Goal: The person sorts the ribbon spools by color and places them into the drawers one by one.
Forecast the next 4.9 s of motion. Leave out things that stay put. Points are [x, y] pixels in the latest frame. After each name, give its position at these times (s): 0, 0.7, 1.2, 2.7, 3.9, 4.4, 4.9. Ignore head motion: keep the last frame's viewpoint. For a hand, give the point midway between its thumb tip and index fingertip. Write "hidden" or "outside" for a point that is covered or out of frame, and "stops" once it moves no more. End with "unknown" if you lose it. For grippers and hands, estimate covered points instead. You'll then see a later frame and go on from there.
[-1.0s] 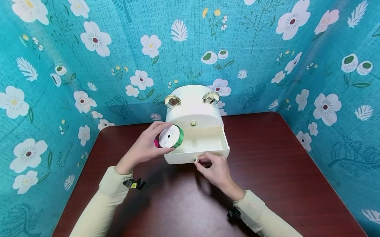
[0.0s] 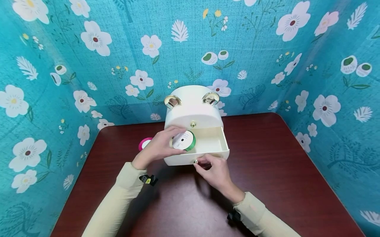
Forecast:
left hand: [189, 142] [193, 145] [193, 148] [193, 140] [173, 108] stops
right hand: [199, 164] [199, 164] [199, 164] [199, 164] [199, 164] [198, 161] [198, 155]

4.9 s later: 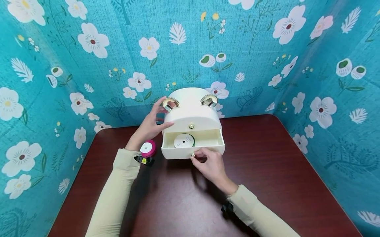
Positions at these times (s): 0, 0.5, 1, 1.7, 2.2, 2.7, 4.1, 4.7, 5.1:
white rectangular drawer with gold knob: [193, 146] [192, 143] [192, 142] [192, 141] stops
right hand: [196, 157] [195, 151] [195, 149] [195, 145] [195, 143] stops

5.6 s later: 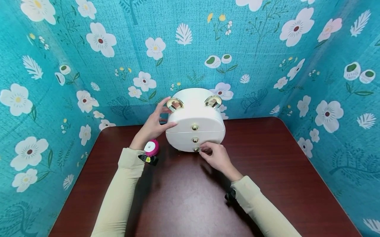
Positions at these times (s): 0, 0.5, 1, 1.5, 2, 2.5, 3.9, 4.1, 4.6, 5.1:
white curved drawer with gold knob: [196, 148] [196, 148] [196, 148] [196, 148] [196, 149] [195, 151] [197, 156] stops
right hand: [203, 150] [200, 150] [197, 150] [197, 150] [198, 152] [198, 156] [199, 166] stops

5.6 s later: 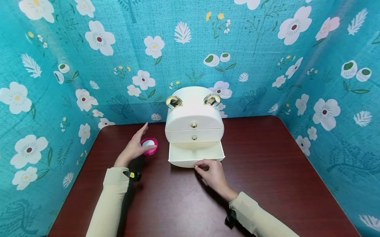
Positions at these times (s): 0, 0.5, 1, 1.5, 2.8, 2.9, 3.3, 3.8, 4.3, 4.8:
pink ribbon spool: [150, 146] [150, 146] [150, 146] [150, 146] [153, 148] [155, 149] [159, 149] [164, 149] [166, 150] [169, 150]
left hand: [154, 134] [149, 142] [151, 145] [151, 147] [155, 148] [157, 149] [162, 150] [166, 149] [169, 151] [171, 150]

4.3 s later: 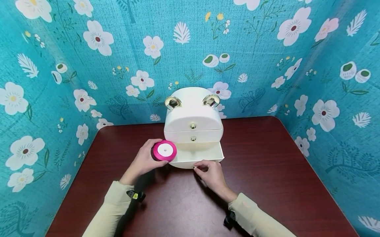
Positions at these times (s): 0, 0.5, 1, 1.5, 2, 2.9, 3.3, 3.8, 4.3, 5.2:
pink ribbon spool: [165, 151] [167, 150] [170, 151] [172, 151] [174, 152] [194, 151] stops
left hand: [168, 152] [170, 151] [173, 151] [175, 152] [177, 152] [176, 150] [166, 131] [171, 112] [178, 110] [177, 111]

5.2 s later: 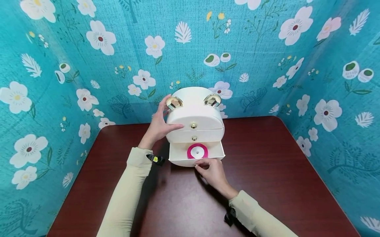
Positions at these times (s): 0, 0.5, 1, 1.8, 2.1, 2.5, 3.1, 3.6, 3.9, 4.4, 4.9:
white curved drawer with gold knob: [197, 156] [196, 154] [196, 152] [195, 151] stops
right hand: [199, 165] [198, 162] [198, 159] [198, 155] [197, 155] [197, 154] [197, 151] stops

